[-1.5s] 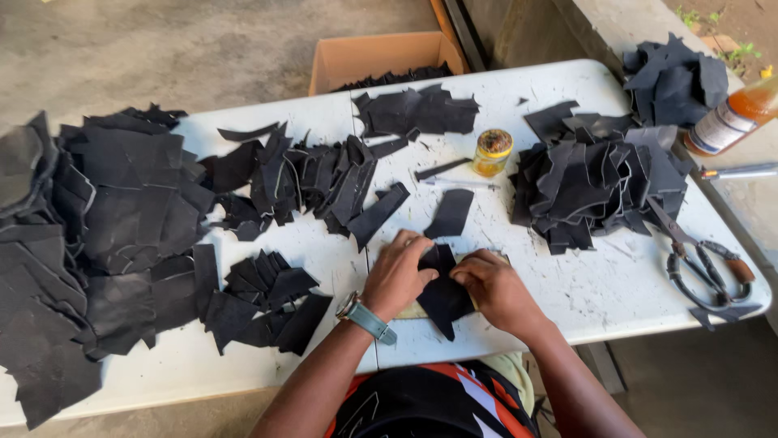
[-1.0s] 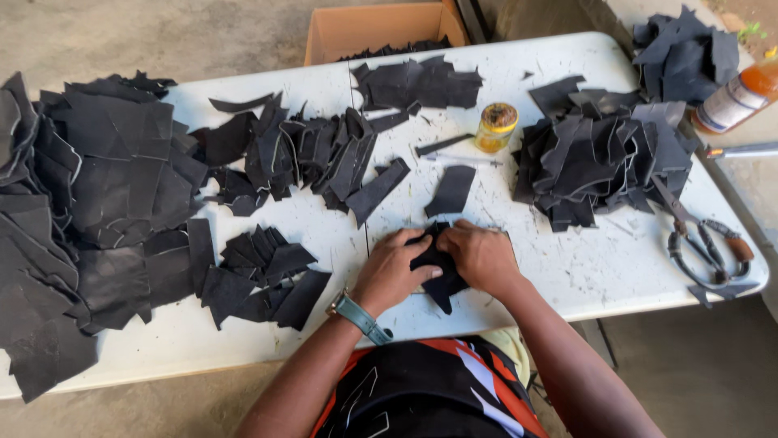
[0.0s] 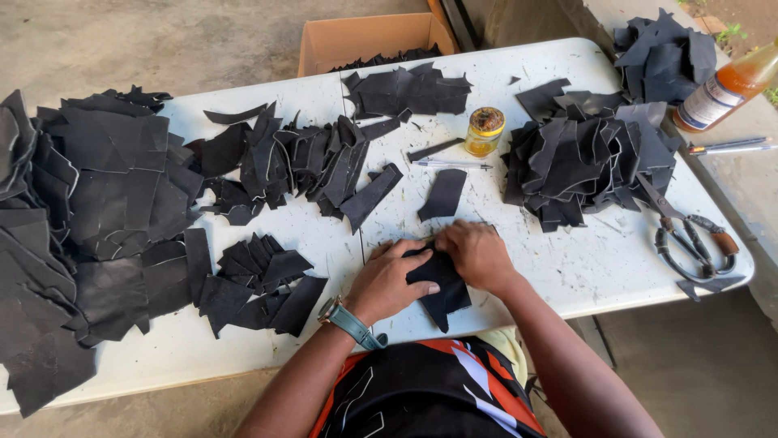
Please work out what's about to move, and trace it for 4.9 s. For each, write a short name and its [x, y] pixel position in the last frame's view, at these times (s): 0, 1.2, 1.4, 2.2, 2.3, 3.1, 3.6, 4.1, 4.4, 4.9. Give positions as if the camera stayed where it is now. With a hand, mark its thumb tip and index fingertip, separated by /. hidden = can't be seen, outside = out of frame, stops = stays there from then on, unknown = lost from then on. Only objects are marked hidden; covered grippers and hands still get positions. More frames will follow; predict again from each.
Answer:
wide pointed black leather piece: [441, 286] [441, 288] [440, 289] [429, 289] [427, 287] [425, 290] [424, 286] [427, 283] [433, 280] [437, 279]
right hand: [443, 242]/[443, 244] [442, 266]/[442, 268] [446, 245]/[444, 245] [432, 262]/[436, 240] [433, 277]/[440, 246] [423, 257]/[435, 226] [424, 263]/[436, 232] [433, 257]/[439, 227] [461, 279]/[443, 237] [475, 260]/[469, 246]

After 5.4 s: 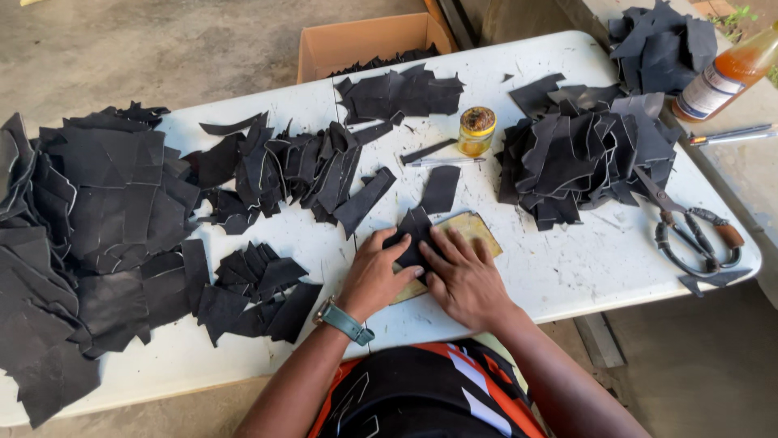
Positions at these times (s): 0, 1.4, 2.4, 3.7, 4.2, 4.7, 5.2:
wide pointed black leather piece: [412, 241] [444, 235] [573, 140] stops
notched black leather strip: [365, 200] [365, 200] [391, 208] [387, 271] [374, 281] [378, 275] [439, 231]
tapered black leather strip: hidden hidden hidden [400, 245] [392, 240] [439, 225] [472, 239]
left hand: [420, 270]/[408, 234] [427, 258]/[411, 231] [382, 224]/[373, 210] [382, 299]/[378, 284] [369, 296]/[365, 282] [378, 281]/[380, 273] [434, 249]/[431, 203]
right hand: [431, 276]/[425, 243] [466, 240]/[472, 211] [439, 279]/[431, 260] [407, 239]/[409, 222] [402, 255]/[388, 216] [447, 236]/[440, 187] [456, 230]/[445, 237]

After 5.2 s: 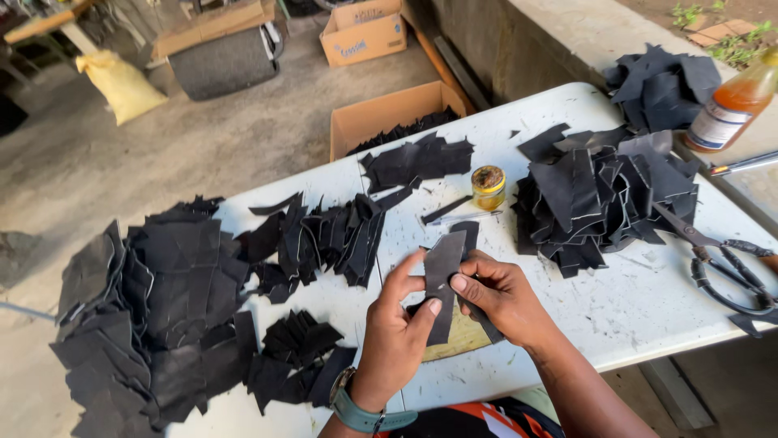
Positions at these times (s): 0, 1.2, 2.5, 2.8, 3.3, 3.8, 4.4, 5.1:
notched black leather strip: [440, 285] [439, 319] [437, 322] [437, 320] [439, 324] [438, 322] [434, 321] [415, 342]
tapered black leather strip: [472, 290] [482, 271] [482, 271] [482, 271] [482, 271] [482, 271] [490, 269] [535, 265]
left hand: [435, 302]/[427, 259] [444, 340]/[423, 291] [444, 340]/[423, 294] [443, 341]/[422, 294] [443, 339]/[422, 294] [442, 338]/[422, 291] [439, 340]/[414, 284] [405, 331]/[399, 305]
right hand: [457, 281]/[450, 289] [442, 312]/[440, 311] [447, 304]/[442, 310] [438, 301]/[439, 298] [437, 307]/[442, 302] [433, 310]/[437, 303] [466, 270]/[470, 266] [537, 296]/[550, 256]

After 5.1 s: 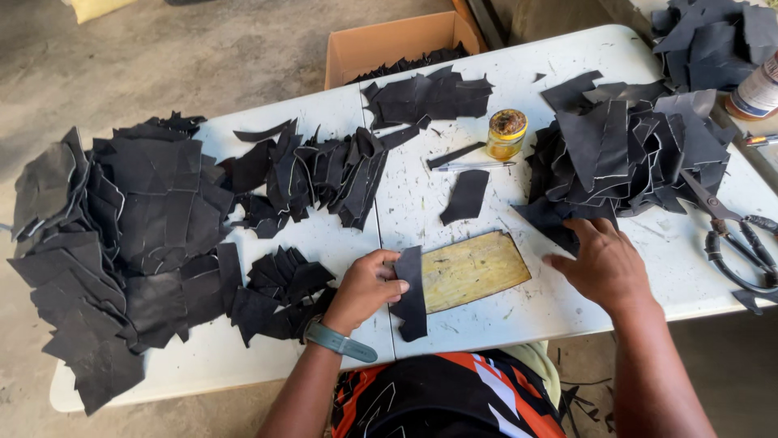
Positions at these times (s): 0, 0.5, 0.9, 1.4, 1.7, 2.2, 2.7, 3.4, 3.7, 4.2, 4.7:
tapered black leather strip: [551, 225] [552, 220] [502, 245] [490, 253] [490, 253] [493, 256] [457, 266] [425, 281] stops
left hand: [402, 281]/[397, 254] [392, 272]/[387, 255] [392, 268]/[390, 254] [389, 271]/[387, 258] [389, 270]/[387, 259] [388, 270]/[384, 261] [412, 349]/[404, 288] [403, 320]/[402, 282] stops
right hand: [543, 258]/[563, 218] [579, 256]/[572, 227] [518, 266]/[508, 248] [503, 271]/[498, 256] [504, 272]/[498, 257] [529, 278]/[520, 243] [470, 300]/[468, 252] [443, 322]/[437, 278] [442, 323]/[438, 272] [441, 320]/[437, 274] [446, 334]/[445, 274]

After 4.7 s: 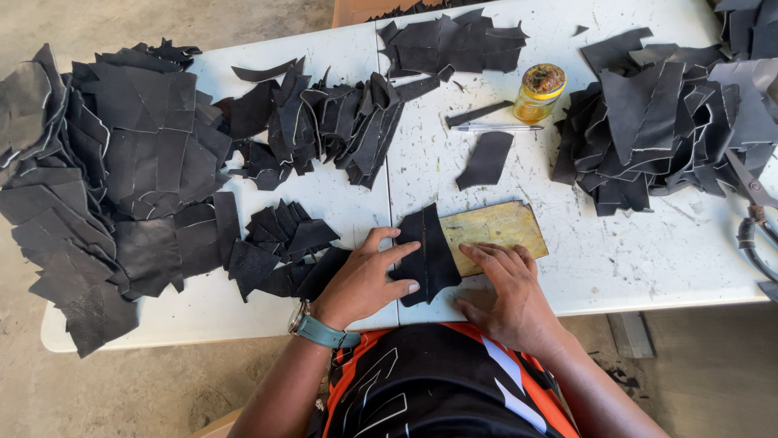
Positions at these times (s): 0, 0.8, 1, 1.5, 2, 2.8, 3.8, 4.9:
notched black leather strip: [412, 258] [422, 262] [422, 250] [480, 227] [485, 223] [465, 207] [477, 213] [461, 254]
tapered black leather strip: [440, 253] [446, 261] [449, 246] [512, 228] [515, 221] [503, 207] [510, 212] [499, 252]
left hand: [415, 290]/[417, 245] [427, 260]/[413, 232] [427, 248]/[422, 227] [493, 243]/[503, 214] [498, 235]/[494, 218] [479, 267]/[480, 228] [484, 264]/[483, 242] [473, 240]/[479, 226]
right hand: [459, 309]/[464, 246] [456, 280]/[465, 253] [463, 269]/[467, 243] [520, 250]/[501, 230] [498, 244]/[502, 237] [498, 269]/[497, 243] [507, 262]/[501, 238] [495, 249]/[498, 241]

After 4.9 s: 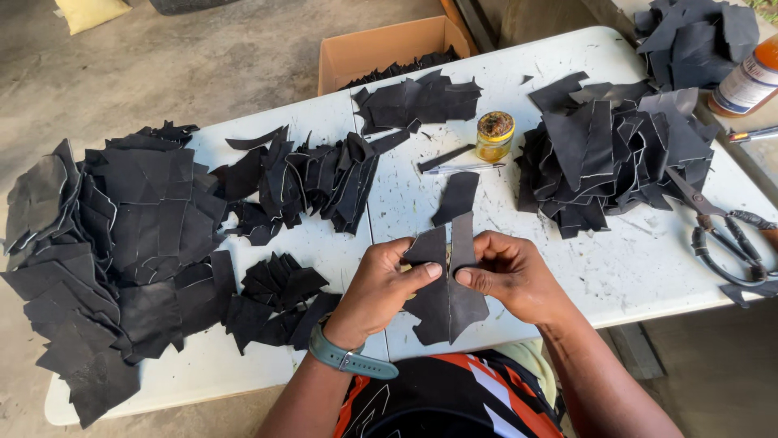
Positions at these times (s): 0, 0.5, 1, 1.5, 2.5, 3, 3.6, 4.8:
notched black leather strip: [429, 283] [432, 280] [431, 298] [431, 298] [440, 308] [439, 310] [441, 295] [438, 298]
tapered black leather strip: [466, 279] [465, 278] [463, 295] [464, 294] [474, 305] [472, 305] [472, 292] [468, 295]
left hand: [437, 270]/[443, 256] [440, 268]/[442, 241] [441, 275]/[443, 251] [438, 265]/[447, 249] [446, 258]/[455, 258] [450, 259]/[455, 259] [450, 275]/[453, 252] [441, 263]/[425, 234]
right hand: [462, 277]/[464, 268] [458, 274]/[468, 270] [457, 285]/[461, 275] [460, 269]/[470, 265] [472, 259]/[469, 255] [471, 257]/[470, 254] [468, 264]/[465, 260] [457, 266]/[466, 260]

